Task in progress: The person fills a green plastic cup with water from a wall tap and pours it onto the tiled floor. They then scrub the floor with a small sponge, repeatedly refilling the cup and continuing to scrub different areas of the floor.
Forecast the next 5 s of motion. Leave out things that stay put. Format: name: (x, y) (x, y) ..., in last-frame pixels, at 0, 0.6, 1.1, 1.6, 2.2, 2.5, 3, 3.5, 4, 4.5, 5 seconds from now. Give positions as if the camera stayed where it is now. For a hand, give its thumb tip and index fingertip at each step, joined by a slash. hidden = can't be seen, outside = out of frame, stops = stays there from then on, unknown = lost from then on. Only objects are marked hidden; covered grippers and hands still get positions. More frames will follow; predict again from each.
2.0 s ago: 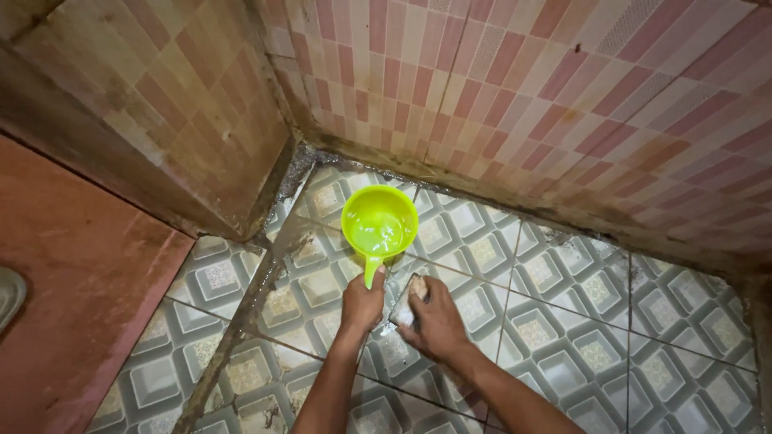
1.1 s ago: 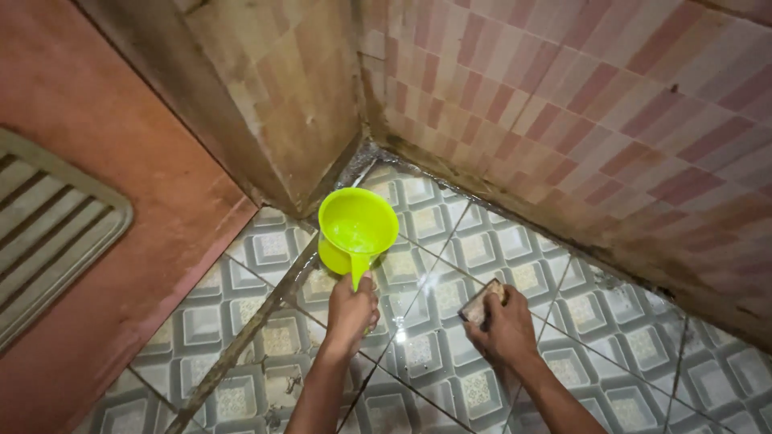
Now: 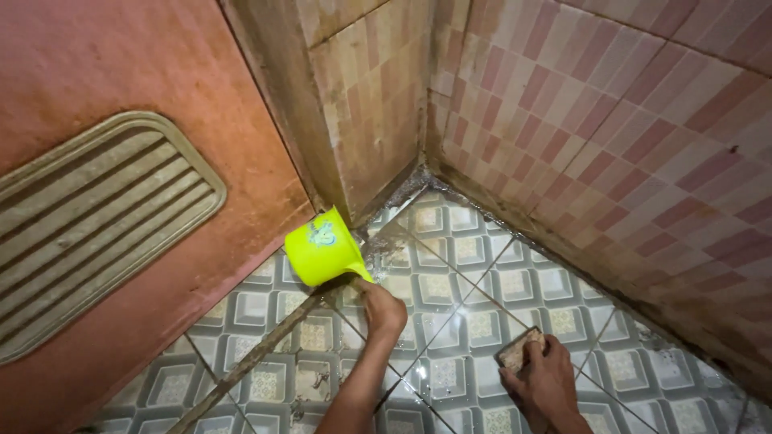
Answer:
green plastic water dipper: (322, 248) (331, 236) (352, 241) (406, 240) (468, 260) (490, 269) (541, 294) (553, 310) (572, 327) (563, 326) (566, 324)
small tan scrub brush: (520, 350) (520, 352) (522, 356) (585, 370) (541, 397) (675, 433) outside outside outside outside outside
left hand: (391, 303)/(363, 283) (399, 303)/(376, 281) (411, 321)/(389, 289) (432, 302)/(422, 299) (461, 315)/(454, 322) (479, 322)/(471, 328) (518, 340)/(505, 354) (527, 352)/(512, 369) (538, 367)/(523, 381) (530, 366)/(516, 382) (535, 363)/(530, 382)
right hand: (503, 374)/(527, 356) (503, 376)/(528, 356) (504, 377)/(532, 358) (568, 376)/(587, 373) (538, 389)/(552, 370) outside outside outside/(593, 428) outside outside outside

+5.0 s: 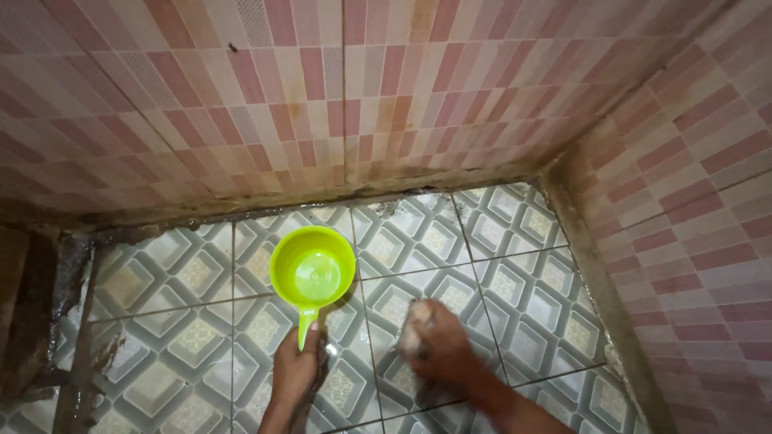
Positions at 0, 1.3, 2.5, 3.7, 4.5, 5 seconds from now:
green plastic water dipper: (312, 269) (435, 239) (695, 352) (758, 403) (765, 422) (769, 425)
small tan scrub brush: (415, 327) (456, 288) stops
left hand: (315, 324)/(324, 340) (407, 293)/(400, 313) (638, 360)/(611, 390) (680, 404)/(643, 426) (684, 419)/outside (684, 423)/outside
right hand: (407, 358)/(410, 322) (517, 299)/(520, 280) outside outside outside outside

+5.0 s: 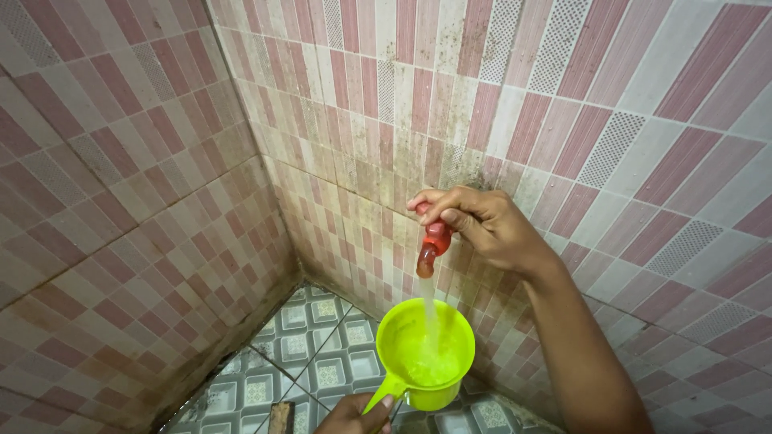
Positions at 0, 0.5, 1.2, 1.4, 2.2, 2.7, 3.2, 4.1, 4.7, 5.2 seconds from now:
left hand: (392, 394)/(390, 422) (393, 389)/(391, 418) (388, 385)/(384, 417) (388, 386)/(384, 419) (385, 385)/(384, 415) (387, 384)/(384, 415) (385, 382)/(383, 415) (392, 383)/(390, 412) (396, 385)/(397, 411) (399, 381)/(401, 407)
right hand: (442, 215)/(425, 223) (441, 213)/(425, 224) (443, 210)/(427, 229) (444, 208)/(429, 227) (441, 206)/(431, 232) (442, 206)/(433, 234) (444, 207)/(434, 235) (446, 207)/(437, 236) stops

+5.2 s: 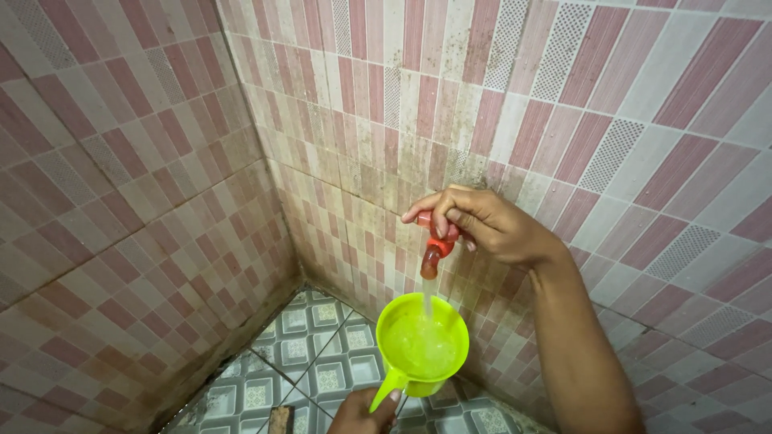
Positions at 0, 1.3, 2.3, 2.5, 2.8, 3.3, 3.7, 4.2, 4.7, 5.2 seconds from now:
green plastic water dipper: (422, 342) (421, 348) (423, 349) (424, 350) (424, 351) (387, 356) outside outside outside outside
small tan scrub brush: (281, 422) (281, 422) (281, 422) (281, 422) (281, 422) (281, 422) outside outside (231, 431) outside
red tap handle: (438, 221) (437, 221) (446, 223) (447, 225) (451, 222) (469, 210) (469, 210) hidden hidden hidden
left hand: (399, 384)/(400, 410) (401, 392)/(403, 415) (404, 394)/(403, 419) (404, 396)/(403, 418) (404, 400)/(402, 422) (365, 409)/outside outside outside outside outside
right hand: (450, 212)/(441, 239) (451, 212)/(435, 237) (424, 225)/(425, 217) (422, 224)/(425, 216) (423, 222)/(426, 216) (523, 298)/(518, 283) (343, 403)/(340, 398) outside (265, 430)/(259, 419) outside

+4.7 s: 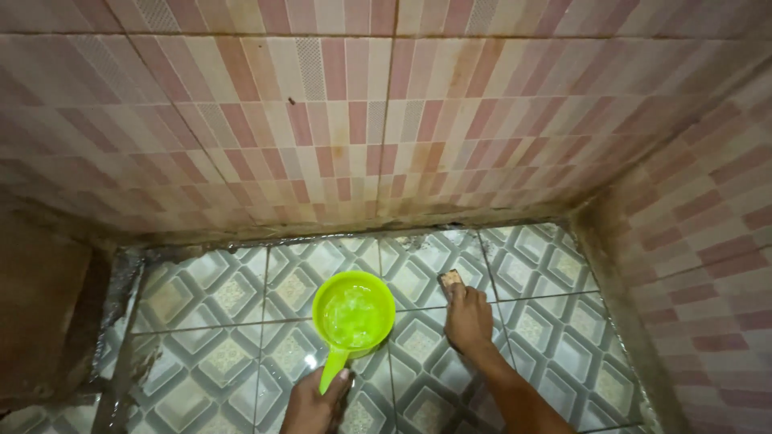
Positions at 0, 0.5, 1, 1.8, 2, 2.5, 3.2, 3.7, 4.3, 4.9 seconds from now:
green plastic water dipper: (353, 313) (290, 312) (194, 346) (188, 323) (205, 317) (244, 298) (263, 288) (301, 288) (304, 285) (311, 276)
small tan scrub brush: (455, 291) (385, 322) (364, 332) (373, 331) (373, 333) (380, 330) (389, 327) (447, 265) (424, 243) (467, 262)
left hand: (347, 369)/(350, 379) (294, 369)/(294, 392) (208, 395)/(207, 415) (205, 369)/(202, 388) (216, 367)/(217, 382) (251, 348)/(241, 362) (270, 341)/(264, 353) (303, 343)/(304, 364) (311, 339)/(312, 361) (319, 326)/(325, 342)
right hand: (453, 305)/(455, 292) (393, 339)/(384, 312) (375, 352)/(368, 326) (387, 350)/(382, 322) (386, 354)/(381, 325) (392, 351)/(387, 326) (400, 348)/(393, 325) (447, 274)/(443, 282) (424, 259)/(426, 248) (471, 282)/(468, 266)

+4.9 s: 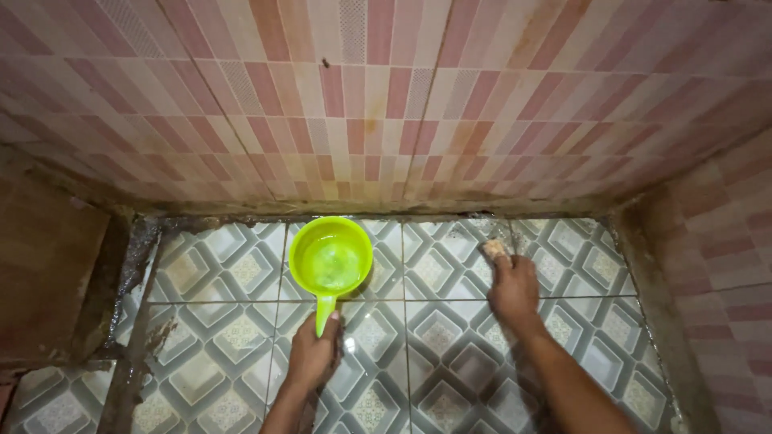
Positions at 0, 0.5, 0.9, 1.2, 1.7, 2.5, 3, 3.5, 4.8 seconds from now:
small tan scrub brush: (499, 258) (458, 292) (531, 289) (583, 280) (490, 236) (509, 239) (475, 243) (474, 236) (520, 254)
left hand: (336, 312)/(341, 329) (332, 310)/(337, 315) (331, 310)/(336, 318) (332, 312)/(334, 316) (333, 311)/(336, 324) (336, 310)/(339, 321) (345, 305)/(349, 318) (351, 299)/(355, 316) (355, 300)/(360, 314)
right hand: (498, 277)/(496, 259) (467, 302)/(453, 291) (525, 305)/(533, 291) (575, 280)/(579, 286) (490, 245)/(491, 241) (502, 248)/(516, 237) (473, 256)/(483, 243) (468, 246)/(479, 235) (517, 269)/(517, 257)

